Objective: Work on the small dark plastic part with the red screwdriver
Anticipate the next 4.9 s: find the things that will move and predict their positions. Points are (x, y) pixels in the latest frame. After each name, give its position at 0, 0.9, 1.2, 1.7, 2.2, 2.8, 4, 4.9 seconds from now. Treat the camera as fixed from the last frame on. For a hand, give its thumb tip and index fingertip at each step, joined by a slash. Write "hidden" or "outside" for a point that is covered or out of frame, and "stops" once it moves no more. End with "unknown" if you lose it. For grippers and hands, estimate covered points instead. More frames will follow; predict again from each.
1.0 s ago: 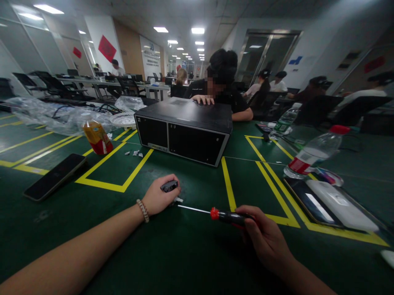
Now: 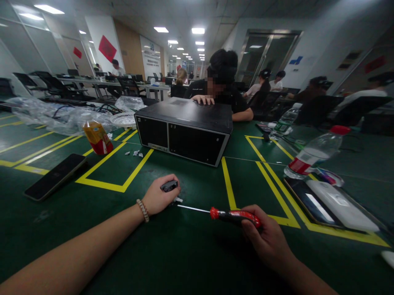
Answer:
right hand: (241, 218)/(236, 217) (241, 222)/(237, 208) (240, 219)/(235, 218) (240, 216)/(231, 206) (241, 222)/(234, 204) (241, 217)/(234, 213) (243, 218)/(237, 221) (244, 214)/(232, 209)

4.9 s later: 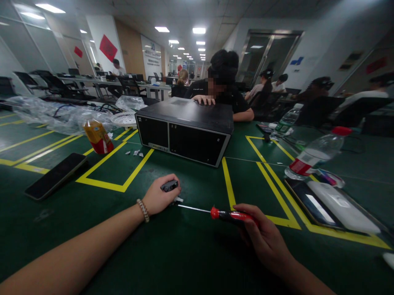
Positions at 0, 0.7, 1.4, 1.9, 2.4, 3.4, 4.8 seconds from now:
right hand: (244, 215)/(233, 209) (237, 224)/(235, 225) (244, 228)/(240, 216) (244, 223)/(241, 223) unknown

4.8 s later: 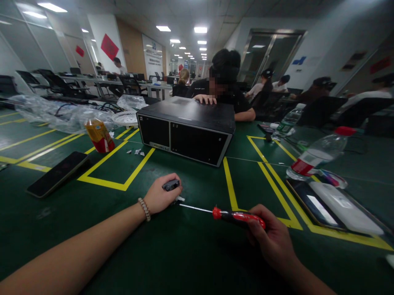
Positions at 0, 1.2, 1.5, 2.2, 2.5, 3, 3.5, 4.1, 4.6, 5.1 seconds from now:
right hand: (247, 216)/(246, 223) (245, 217)/(250, 204) (243, 217)/(248, 205) (245, 216)/(253, 228) (244, 216)/(249, 225) (246, 218)/(245, 203) (246, 216)/(240, 208) (246, 212)/(238, 219) (247, 217)/(245, 203) (251, 216)/(243, 197)

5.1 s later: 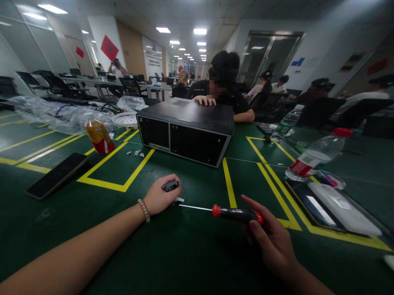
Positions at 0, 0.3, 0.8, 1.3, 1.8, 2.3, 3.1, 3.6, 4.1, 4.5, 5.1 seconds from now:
right hand: (250, 217)/(242, 198) (250, 215)/(245, 210) (249, 219)/(243, 200) (248, 218)/(242, 218) (246, 219)/(243, 203) (251, 219)/(241, 202) (250, 213)/(237, 206) (251, 220)/(247, 203) (251, 216)/(246, 208) (250, 214)/(246, 212) (252, 215)/(244, 195)

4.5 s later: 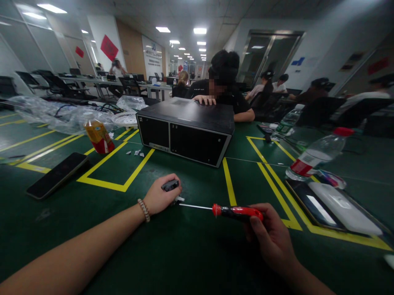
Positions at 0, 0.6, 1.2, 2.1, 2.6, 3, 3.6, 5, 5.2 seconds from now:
right hand: (250, 214)/(246, 212) (252, 215)/(244, 195) (250, 212)/(240, 209) (252, 219)/(242, 202) (252, 215)/(248, 217) (250, 214)/(245, 206) (253, 215)/(245, 208) (245, 213)/(247, 219) (242, 211)/(242, 204)

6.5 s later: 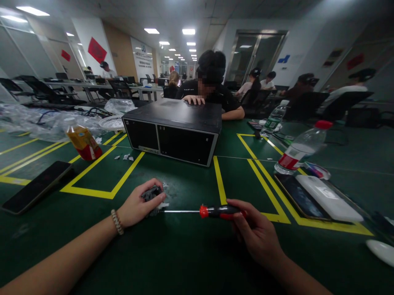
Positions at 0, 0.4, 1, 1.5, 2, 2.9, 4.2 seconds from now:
right hand: (235, 212)/(226, 201) (230, 218)/(225, 197) (229, 216)/(223, 201) (228, 220)/(221, 201) (229, 216)/(223, 202) (227, 218)/(226, 212) (230, 220)/(228, 206)

